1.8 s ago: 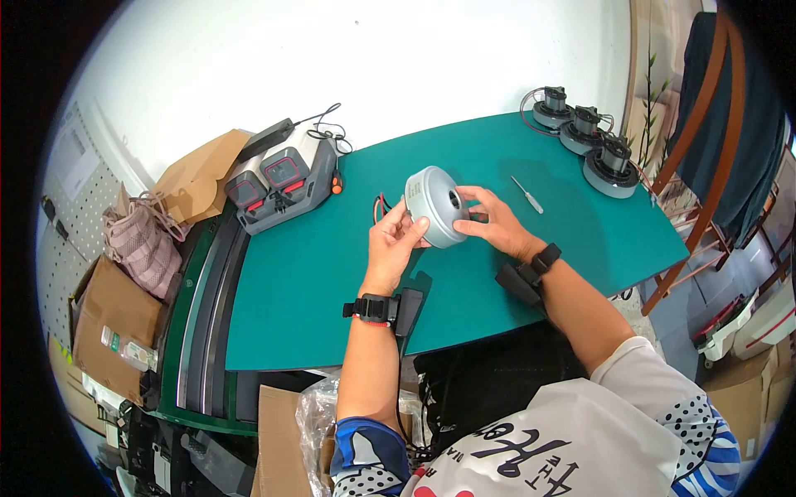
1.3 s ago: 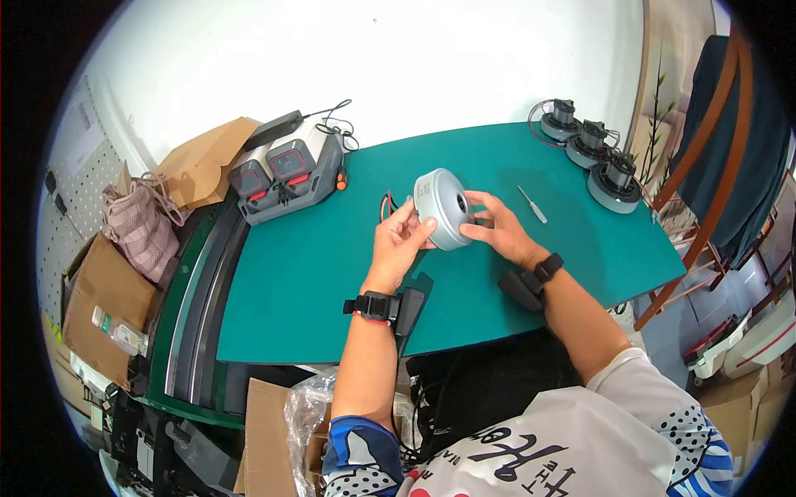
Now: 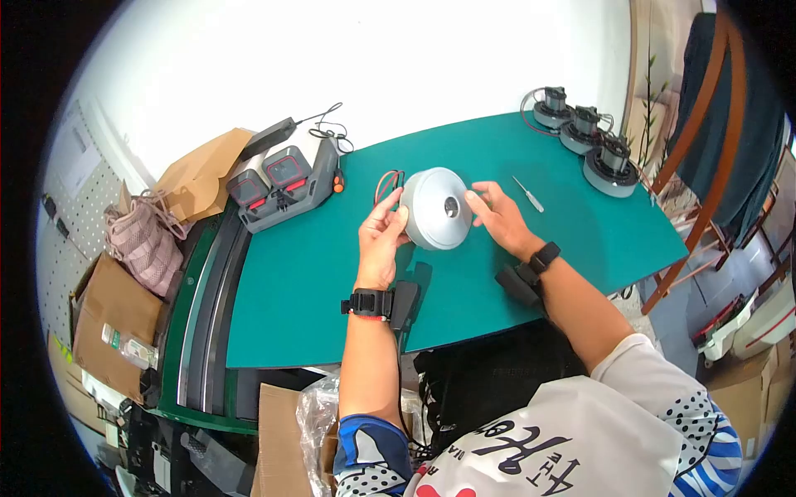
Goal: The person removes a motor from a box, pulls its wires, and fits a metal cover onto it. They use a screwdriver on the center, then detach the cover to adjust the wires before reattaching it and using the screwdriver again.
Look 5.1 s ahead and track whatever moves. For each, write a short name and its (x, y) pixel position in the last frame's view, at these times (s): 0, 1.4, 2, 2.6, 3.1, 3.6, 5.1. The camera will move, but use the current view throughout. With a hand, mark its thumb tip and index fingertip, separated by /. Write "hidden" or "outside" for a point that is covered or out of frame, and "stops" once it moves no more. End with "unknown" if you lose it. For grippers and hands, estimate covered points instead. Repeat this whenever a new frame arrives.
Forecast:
small clear-handled screwdriver: (529, 195) (529, 195) (529, 195) (524, 189) (520, 192) (528, 176) (451, 195)
left hand: (405, 208)/(401, 191) (425, 226)/(412, 203) (425, 224)/(413, 205) (424, 223)/(414, 207) (407, 208)/(413, 207) (409, 209)/(403, 197) (412, 210)/(409, 200)
right hand: (469, 196)/(473, 192) (477, 202)/(481, 192) (527, 201)/(532, 188) (532, 202)/(529, 193) (528, 199)/(526, 187) (516, 173)/(526, 160) (442, 197)/(454, 182)

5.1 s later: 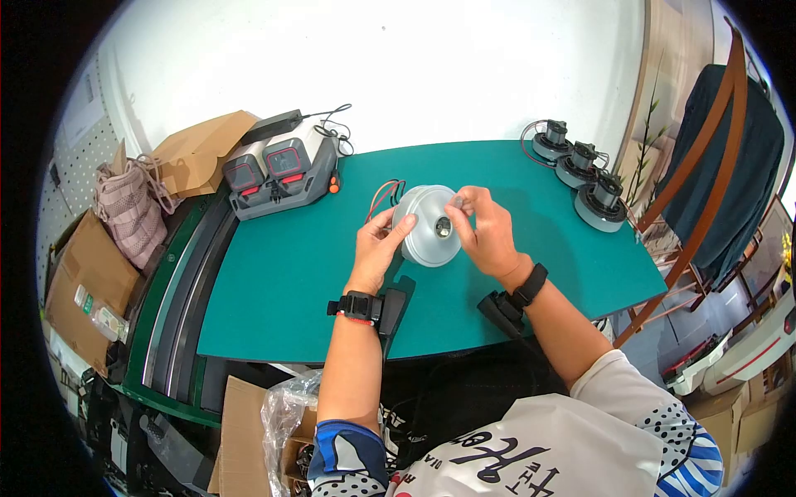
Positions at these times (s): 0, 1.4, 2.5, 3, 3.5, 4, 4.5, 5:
small clear-handled screwdriver: (460, 207) (457, 207) (451, 208) (457, 204) (497, 177) (491, 203) (473, 236) (489, 222)
left hand: (413, 218)/(409, 209) (412, 218)/(411, 209) (414, 218)/(411, 208) (414, 219)/(410, 208) (414, 220)/(409, 208) (413, 221)/(410, 208) (418, 226)/(411, 208) (439, 243)/(420, 201)
right hand: (446, 210)/(459, 197) (452, 201)/(464, 194) (446, 208)/(455, 198) (453, 198)/(461, 191) (510, 168)/(516, 167) (488, 210)/(492, 204) (477, 239)/(478, 231) (485, 225)/(484, 220)

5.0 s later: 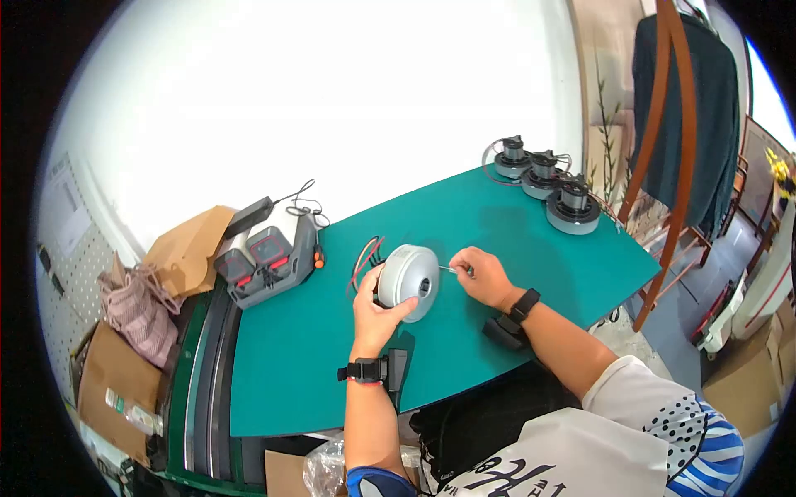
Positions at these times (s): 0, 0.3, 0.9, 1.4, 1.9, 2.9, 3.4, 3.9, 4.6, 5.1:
black motor with silver metal cover and wires: (408, 282) (393, 276) (422, 285) (417, 296) (419, 298) (419, 298) (417, 295) (418, 296) (424, 300) (560, 255)
left hand: (417, 300)/(390, 265) (404, 301)/(391, 266) (430, 325)/(437, 291) (376, 284)/(379, 310) (382, 275)/(378, 272) (369, 292)/(366, 305) (371, 292)/(369, 299) (393, 301)/(386, 299) (387, 295)/(383, 297) (368, 288)/(366, 294)
right hand: (459, 269)/(456, 265) (461, 269)/(457, 265) (457, 272)/(457, 261) (465, 270)/(460, 259) (461, 267)/(458, 257) (456, 279)/(464, 302) (434, 309)/(435, 311) (437, 311)/(454, 284) (412, 294)/(421, 260) (555, 239)/(566, 215)

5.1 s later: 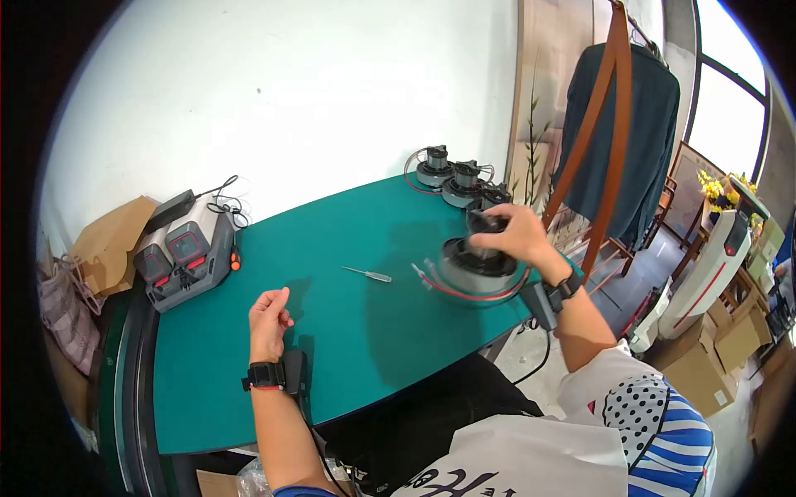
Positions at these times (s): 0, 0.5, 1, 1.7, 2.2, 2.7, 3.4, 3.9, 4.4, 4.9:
black motor with silver metal cover and wires: (480, 258) (531, 249) stops
left hand: (284, 289)/(282, 296) (289, 293)/(287, 299) (291, 292)/(289, 297) (272, 288)/(272, 290) (244, 495)/(246, 496) outside outside outside outside outside
right hand: (476, 241)/(488, 219) (530, 236)/(543, 218) (528, 240)/(546, 210) (365, 282)/(372, 266) (369, 277)/(370, 273) (371, 276)/(370, 271) (369, 282)/(371, 276) stops

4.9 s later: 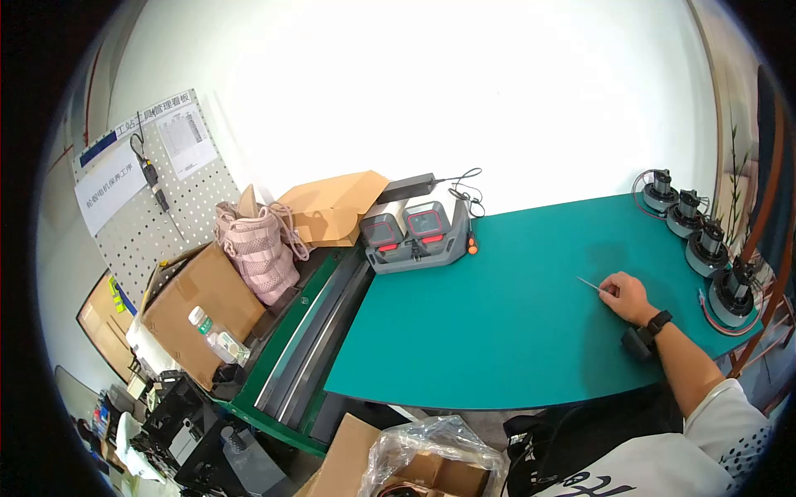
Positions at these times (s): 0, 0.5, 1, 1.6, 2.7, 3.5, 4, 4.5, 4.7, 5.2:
small clear-handled screwdriver: (596, 287) (596, 287) (595, 288) (598, 287) (616, 276) (621, 281) stops
black motor with silver metal cover and wires: (400, 492) (406, 483) (477, 476) (577, 313) (553, 298) stops
left hand: (400, 496)/(389, 489) outside/(375, 489) (439, 494)/(425, 467) (584, 303)/(567, 284) (517, 275)/(513, 272) (522, 294)/(520, 282) (507, 284)/(504, 283) (529, 292)/(531, 284) (525, 293)/(528, 280) (519, 297)/(499, 272)
right hand: (603, 295)/(605, 292) (605, 294)/(606, 290) (605, 295)/(606, 290) (605, 293)/(606, 289) (616, 284)/(619, 281) (571, 277)/(560, 265) (577, 285)/(574, 275) stops

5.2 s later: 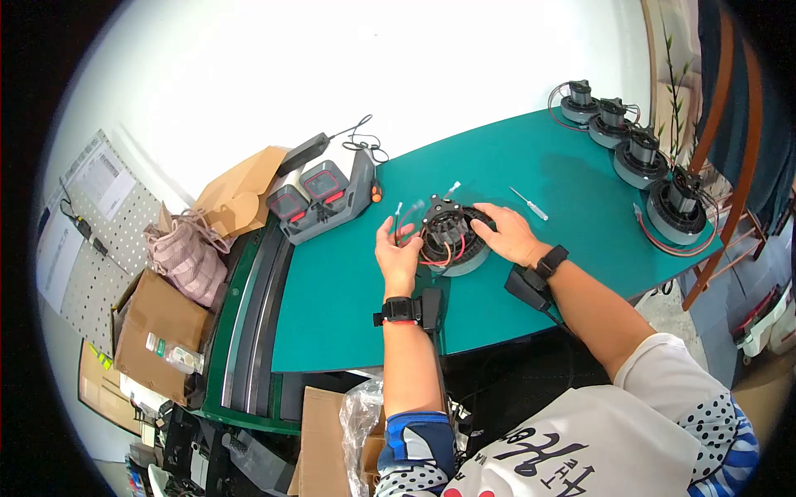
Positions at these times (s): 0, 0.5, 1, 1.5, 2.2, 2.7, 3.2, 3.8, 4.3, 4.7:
black motor with silver metal cover and wires: (453, 237) (454, 238) (453, 237) (452, 237) (452, 237) (452, 236) (452, 237) (452, 226) (446, 210) (443, 208)
left hand: (418, 239)/(394, 217) (420, 240)/(397, 212) (415, 237)/(394, 215) (423, 241)/(410, 219) (422, 244)/(391, 209) (413, 240)/(387, 211) (416, 231)/(410, 221) (423, 227)/(411, 216) (425, 231)/(434, 239) (449, 231)/(460, 233)
right hand: (475, 223)/(477, 207) (476, 223)/(477, 207) (476, 223)/(477, 209) (476, 223)/(476, 209) (477, 226)/(475, 212) (455, 254)/(448, 259) (469, 239)/(471, 263) (462, 282)/(449, 271) (492, 196)/(479, 218) (480, 221)/(460, 248)

